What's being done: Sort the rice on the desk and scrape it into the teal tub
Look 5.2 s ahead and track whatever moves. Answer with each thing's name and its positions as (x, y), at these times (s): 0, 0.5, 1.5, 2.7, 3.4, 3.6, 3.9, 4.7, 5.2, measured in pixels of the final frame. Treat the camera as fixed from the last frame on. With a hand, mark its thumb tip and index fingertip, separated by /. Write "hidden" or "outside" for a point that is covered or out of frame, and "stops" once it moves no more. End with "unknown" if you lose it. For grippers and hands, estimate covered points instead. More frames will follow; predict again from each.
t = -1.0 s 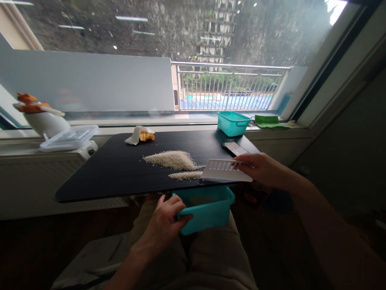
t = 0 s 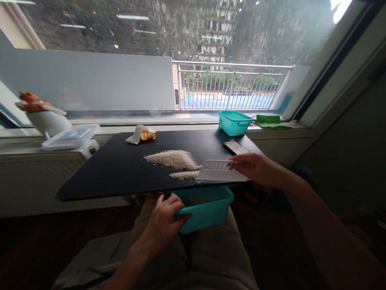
white slotted plastic scraper: (221, 171) (220, 173) (229, 165) (231, 169) (225, 163) (217, 164) (201, 164) (173, 175) (158, 178)
teal plastic tub: (203, 208) (201, 209) (203, 208) (206, 208) (209, 207) (207, 208) (200, 209) (194, 209) (193, 211)
left hand: (188, 214)/(183, 217) (187, 214)/(182, 218) (189, 215)/(184, 218) (192, 215)/(186, 218) (194, 213)/(190, 216) (191, 214)/(187, 218) (185, 214)/(181, 218) (179, 213)/(175, 218) (179, 215)/(175, 220)
right hand: (232, 166)/(226, 164) (231, 168)/(225, 168) (240, 162)/(233, 162) (242, 166)/(235, 164) (234, 160)/(228, 160) (227, 160)/(220, 160) (212, 160)/(205, 163) (184, 169)/(176, 173) (171, 170)/(165, 175)

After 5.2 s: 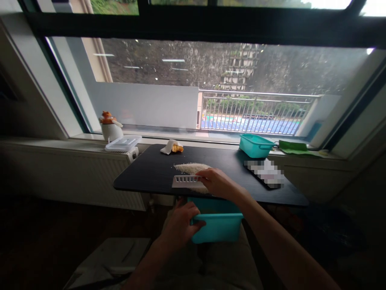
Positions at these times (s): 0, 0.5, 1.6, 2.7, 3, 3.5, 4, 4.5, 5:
white slotted plastic scraper: (189, 182) (234, 181) (257, 194) (255, 192) (240, 186) (219, 182) (202, 179) (219, 179) (210, 180)
teal plastic tub: (215, 220) (223, 220) (227, 222) (226, 222) (224, 222) stops
left hand: (202, 220)/(199, 224) (208, 222)/(205, 224) (215, 225)/(209, 230) (215, 225)/(208, 230) (212, 225)/(207, 229) (208, 225)/(203, 230) stops
right hand: (201, 177)/(195, 180) (245, 175)/(239, 178) (271, 191)/(261, 190) (267, 188)/(258, 188) (252, 182)/(244, 182) (230, 178)/(223, 181) (215, 174)/(208, 177) (230, 176)/(224, 178) (220, 175)/(214, 178)

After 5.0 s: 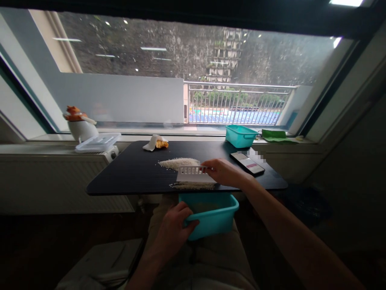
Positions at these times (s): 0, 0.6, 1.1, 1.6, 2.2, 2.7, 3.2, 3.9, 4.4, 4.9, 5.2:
white slotted plastic scraper: (195, 175) (183, 177) (207, 170) (232, 178) (241, 182) (235, 177) (238, 181) (234, 184) (239, 179) (237, 179) (236, 178)
left hand: (195, 219)/(192, 225) (194, 220)/(191, 226) (196, 220)/(191, 226) (202, 221)/(197, 227) stops
right hand: (205, 169)/(199, 173) (195, 170)/(190, 174) (216, 167)/(209, 170) (245, 175)/(236, 175) (253, 180)/(245, 179) (246, 174)/(238, 174) (249, 178)/(243, 180) (245, 176)/(238, 178) (250, 174)/(242, 175) (247, 173)/(241, 176) (245, 172)/(240, 176)

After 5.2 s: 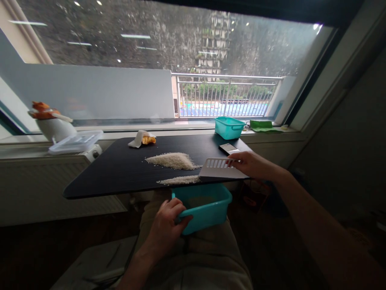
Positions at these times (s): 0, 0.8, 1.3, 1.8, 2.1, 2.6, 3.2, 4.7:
white slotted plastic scraper: (223, 168) (222, 173) (218, 170) (215, 170) (215, 172) (214, 170) (208, 172) (230, 185)
teal plastic tub: (202, 207) (201, 208) (200, 208) (199, 208) (200, 208) (196, 207) (190, 208) (201, 211)
left hand: (190, 214)/(185, 219) (190, 215)/(185, 220) (188, 214)/(184, 219) (188, 214)/(183, 219) (188, 215)/(183, 221) (184, 215)/(179, 220) (170, 216)/(170, 215) (189, 227)/(188, 233)
right hand: (231, 163)/(227, 166) (232, 166)/(227, 169) (227, 165)/(221, 166) (225, 166)/(219, 166) (225, 167)/(219, 167) (222, 165)/(215, 166) (220, 166)/(212, 165) (241, 182)/(243, 178)

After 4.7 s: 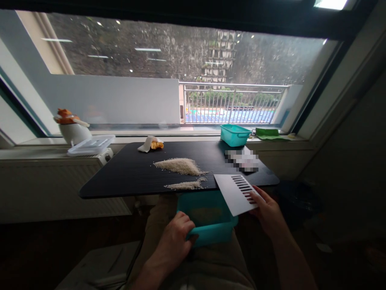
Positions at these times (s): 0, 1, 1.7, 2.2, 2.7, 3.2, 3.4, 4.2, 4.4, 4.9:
white slotted plastic scraper: (237, 193) (233, 176) (223, 175) (226, 178) (230, 185) (228, 179) (230, 179) (225, 172) (226, 177) (227, 180)
teal plastic tub: (207, 217) (204, 218) (203, 218) (203, 218) (203, 219) (202, 218) (202, 218) (200, 218) (200, 218) (196, 218)
left hand: (195, 233)/(194, 239) (194, 234)/(191, 241) (191, 234)/(189, 240) (190, 233)/(188, 238) (191, 233)/(189, 239) (190, 233)/(187, 240) (189, 233)/(186, 240) (189, 232)/(185, 239) (189, 232)/(186, 239) (186, 230)/(182, 236)
right hand: (249, 190)/(250, 186) (239, 190)/(239, 188) (232, 186)/(230, 183) (237, 189)/(235, 186) (243, 195)/(243, 192) (240, 189)/(239, 188) (243, 191)/(242, 189) (236, 180)/(237, 180) (238, 184)/(238, 183) (240, 188)/(239, 186)

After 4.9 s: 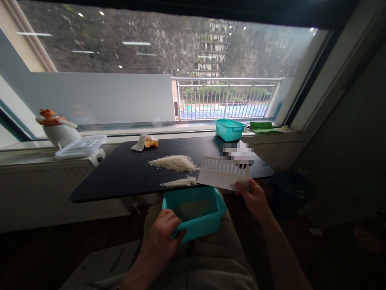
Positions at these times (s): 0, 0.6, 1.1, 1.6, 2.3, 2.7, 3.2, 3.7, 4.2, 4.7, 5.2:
white slotted plastic scraper: (223, 174) (220, 174) (219, 174) (212, 172) (212, 171) (208, 171) (206, 173) (211, 171) (221, 168) (220, 170) (224, 167)
right hand: (236, 181)/(235, 180) (232, 181)/(231, 179) (231, 181)/(230, 180) (225, 178)/(224, 177) (224, 178)/(223, 176) (221, 178)/(220, 175) (219, 177)/(218, 174) (225, 177)/(223, 175) (234, 176)/(233, 174) stops

